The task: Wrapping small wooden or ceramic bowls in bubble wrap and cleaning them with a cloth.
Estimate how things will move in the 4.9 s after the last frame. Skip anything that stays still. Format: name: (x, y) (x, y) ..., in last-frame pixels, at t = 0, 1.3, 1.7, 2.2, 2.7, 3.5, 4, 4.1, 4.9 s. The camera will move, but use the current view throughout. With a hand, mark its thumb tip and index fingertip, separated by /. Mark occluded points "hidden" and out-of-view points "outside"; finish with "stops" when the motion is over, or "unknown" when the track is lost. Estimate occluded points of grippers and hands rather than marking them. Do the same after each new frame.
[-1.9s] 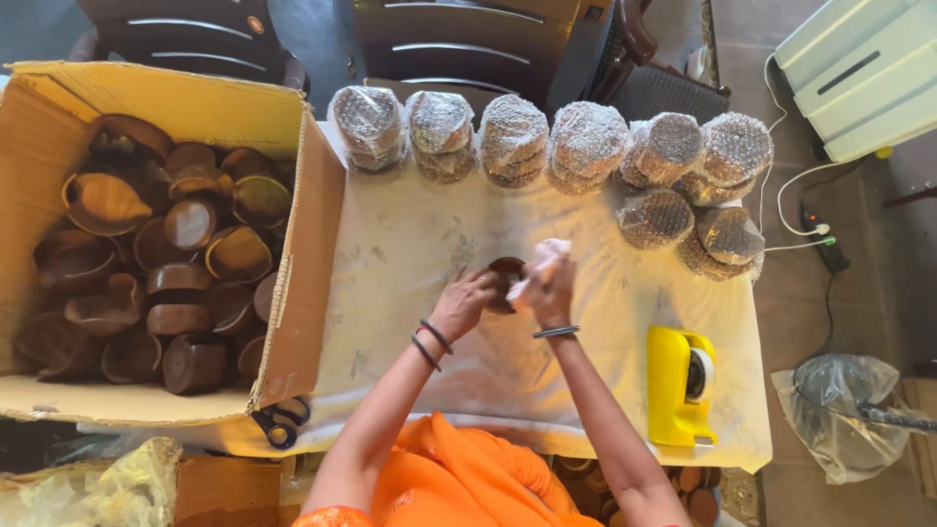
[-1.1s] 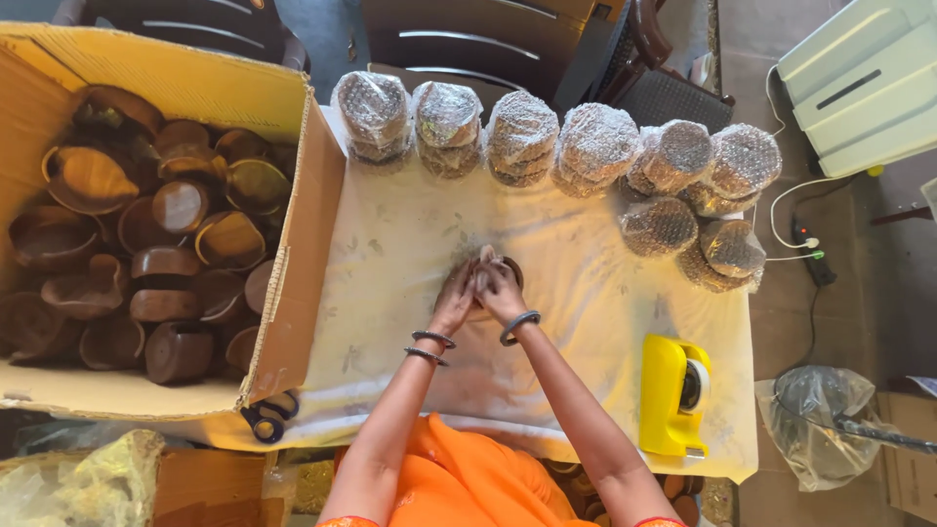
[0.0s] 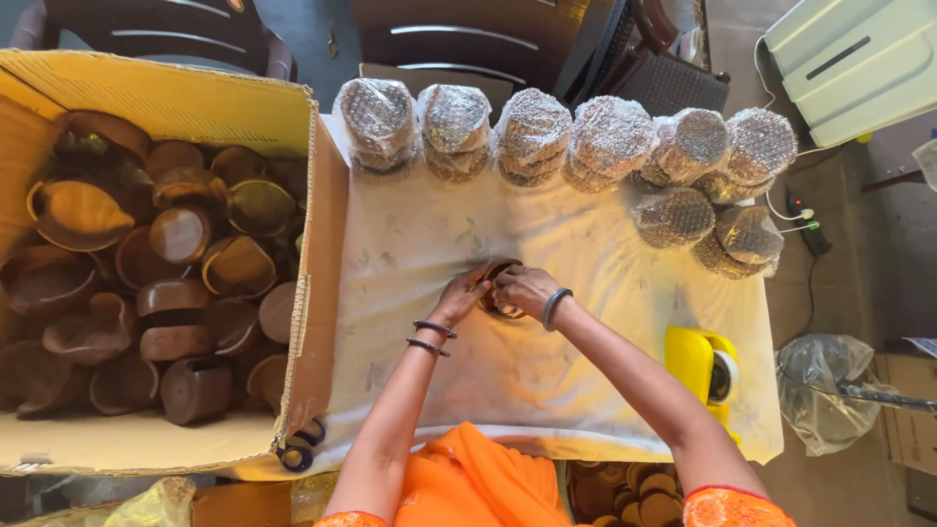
small dark wooden bowl: (504, 290) (515, 269) (520, 259) (526, 269) (524, 271) (525, 279) (528, 277) (526, 282) (528, 288)
pale pink cloth: (504, 275) (527, 267) (517, 260) (519, 276) hidden hidden (519, 290) (513, 294) (535, 289)
left hand: (488, 280)/(488, 257) (518, 275)/(507, 246) (512, 267)/(504, 234) (522, 271)/(518, 242) (530, 282)/(538, 254) (523, 283)/(533, 254) (521, 283)/(516, 245) (521, 287)/(517, 248) (522, 306)/(534, 263)
right hand: (505, 293)/(499, 291) (515, 292)/(508, 274) (508, 288)/(512, 255) (503, 298)/(510, 269) (524, 297)/(526, 276) (506, 314)/(508, 288) (500, 300)/(504, 282) (498, 310)/(505, 287) (538, 317)/(530, 288)

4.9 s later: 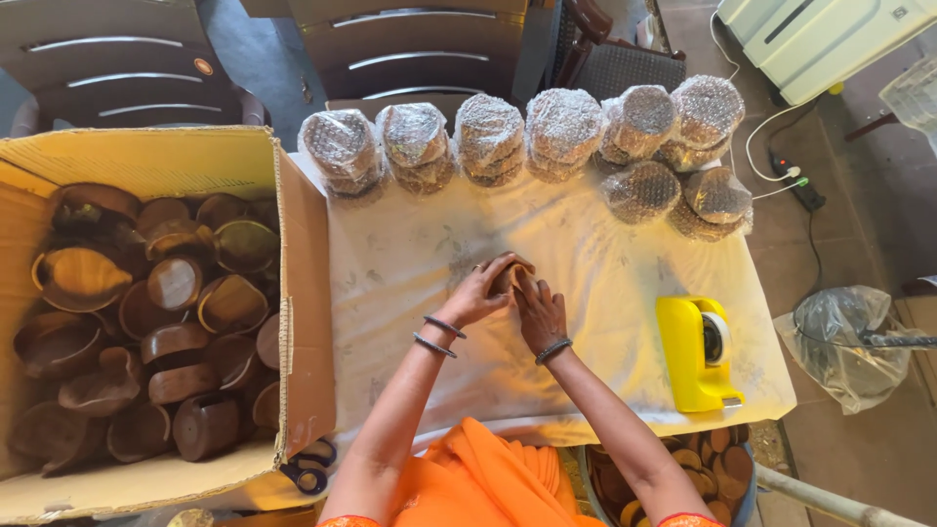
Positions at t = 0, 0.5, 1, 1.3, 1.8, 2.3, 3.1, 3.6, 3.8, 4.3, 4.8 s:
pale pink cloth: (520, 278) (519, 274) (520, 287) (520, 294) (525, 266) (516, 281) (502, 304) (526, 290) (543, 282) (516, 274) (516, 275)
left hand: (508, 295)/(511, 252) (512, 297)/(509, 252) (499, 267)/(502, 250) (503, 268)/(496, 249) (511, 281)/(504, 248) (528, 286)/(516, 246) (503, 278)/(513, 253) (511, 282)/(498, 248) (508, 280)/(495, 250) (508, 282)/(501, 252) (522, 293)/(517, 257)
right hand: (528, 304)/(515, 279) (508, 296)/(505, 273) (486, 306)/(498, 294) (534, 295)/(533, 294) (516, 299)/(508, 272) (508, 301)/(509, 282) (490, 315)/(496, 298) (517, 297)/(517, 293) (538, 288)/(549, 270) (501, 294)/(507, 271) (512, 299)/(515, 274)

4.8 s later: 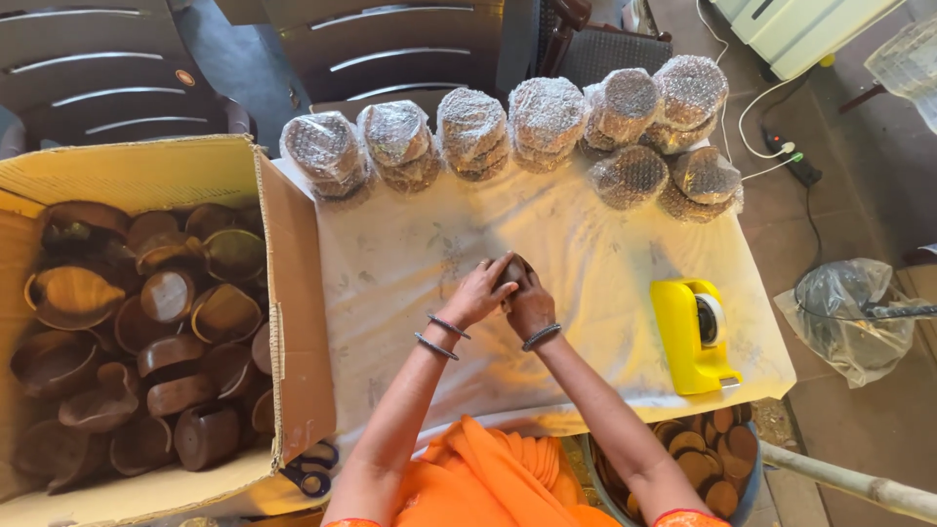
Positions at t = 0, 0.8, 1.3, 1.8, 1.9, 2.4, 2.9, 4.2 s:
small dark wooden bowl: (511, 275) (494, 276) (494, 283) (494, 288) (491, 287) (488, 287) (495, 279) (484, 273)
pale pink cloth: (508, 270) (509, 272) (505, 282) (537, 291) (517, 290) (490, 297) (490, 302) (546, 284)
left hand: (514, 287)/(507, 252) (498, 271)/(487, 253) (502, 286)/(497, 261) (501, 266)/(495, 251) (502, 267)/(496, 252) (497, 271)/(489, 251) (486, 278)/(481, 254) (485, 268)/(467, 248)
right hand: (505, 294)/(506, 270) (490, 305)/(491, 273) (483, 300)/(493, 269) (524, 290)/(532, 280) (516, 294)/(517, 277) (489, 319)/(479, 294) (475, 312)/(480, 301) (536, 294)/(543, 278)

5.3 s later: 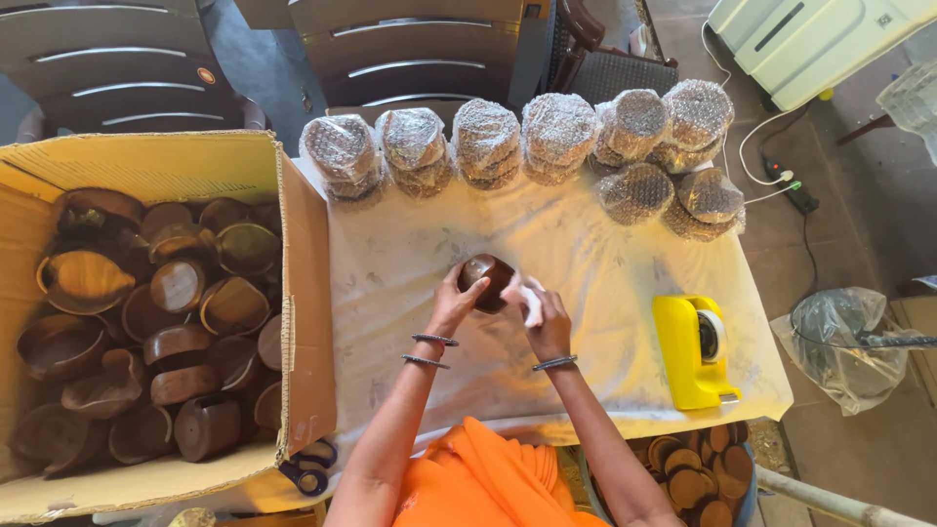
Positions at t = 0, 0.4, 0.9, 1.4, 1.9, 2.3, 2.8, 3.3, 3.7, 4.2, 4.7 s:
small dark wooden bowl: (486, 283) (499, 281) (476, 285) (503, 318) (427, 293) (453, 307) (490, 313) (481, 321) (499, 308) (488, 301) (478, 301)
pale pink cloth: (524, 299) (522, 281) (540, 308) (537, 287) (534, 294) (523, 293) (515, 300) (491, 347) (512, 304) (506, 300) (492, 326)
left hand: (489, 280)/(472, 260) (505, 293)/(487, 265) (454, 276)/(455, 273) (474, 297)/(487, 291) (400, 279)/(410, 269) (427, 291)/(435, 283) (483, 294)/(485, 284) (490, 297)/(497, 298) (490, 296)/(498, 284) (472, 290)/(499, 291) (460, 286)/(489, 284)
right hand: (521, 303)/(525, 290) (494, 314)/(497, 286) (545, 310)/(539, 305) (530, 287)/(519, 283) (553, 279)/(568, 268) (512, 310)/(528, 278) (524, 312)/(519, 297) (485, 361)/(476, 346) (501, 313)/(498, 298) (495, 319)/(492, 308) (496, 324)/(484, 308)

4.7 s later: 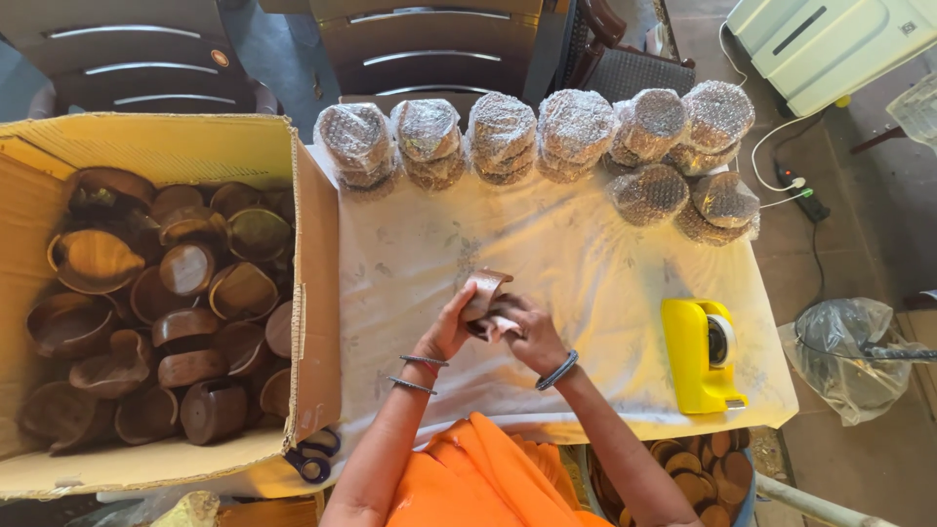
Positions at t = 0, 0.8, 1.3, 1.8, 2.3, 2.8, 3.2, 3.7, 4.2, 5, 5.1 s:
small dark wooden bowl: (488, 299) (468, 284) (487, 288) (510, 307) (510, 314) (509, 287) (515, 299) (510, 296) (489, 308) (505, 299) (506, 295)
pale pink cloth: (501, 324) (541, 303) (505, 325) (546, 298) (537, 312) (515, 304) (544, 274) (539, 282) (508, 314) (533, 277) (537, 277)
left hand: (470, 282)/(499, 282) (441, 272)/(466, 262) (459, 277)/(474, 266) (491, 277)/(504, 272) (500, 287)/(511, 293) (508, 311)/(515, 302) (513, 329)/(517, 314) (508, 329)/(515, 318) (491, 292)/(503, 293) (510, 329)/(509, 325) (509, 329)/(509, 325)
right hand: (505, 322)/(494, 306) (554, 313)/(553, 306) (508, 342)/(508, 315) (542, 299)/(529, 284) (533, 320)/(543, 298) (514, 317)/(517, 288) (535, 277)/(535, 269) (534, 287)/(542, 270) (508, 328)/(506, 306) (526, 288)/(533, 269) (525, 288)/(527, 276)

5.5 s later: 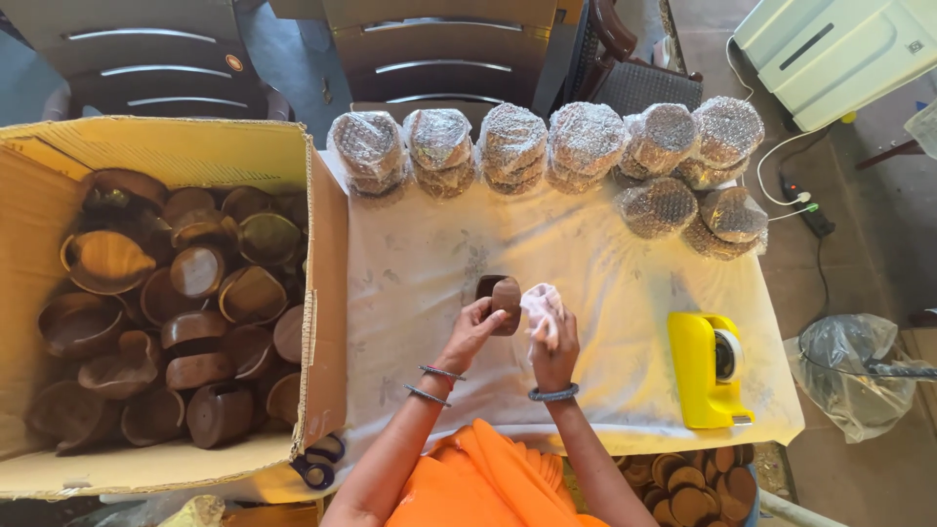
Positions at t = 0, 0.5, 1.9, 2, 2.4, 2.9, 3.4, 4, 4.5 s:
small dark wooden bowl: (499, 305) (517, 315) (492, 300) (492, 299) (481, 302) (504, 308) (486, 287) (521, 276) (521, 300)
pale pink cloth: (542, 310) (547, 288) (492, 318) (500, 324) (532, 298) (495, 338) (565, 360) (575, 389) (603, 314)
left hand: (506, 314)/(512, 307) (511, 346)/(509, 338) (475, 282)/(498, 295) (479, 284)/(503, 292) (464, 277)/(493, 277) (501, 310)/(499, 272) (464, 271)/(481, 265) (509, 282)/(509, 284) (506, 323)/(504, 328)
right hand: (536, 320)/(542, 304) (542, 287)/(537, 279) (484, 324)/(486, 313) (491, 329)/(488, 317) (530, 308)/(525, 288) (500, 340)/(488, 326) (564, 363)/(573, 341) (575, 389)/(578, 377) (597, 323)/(607, 305)

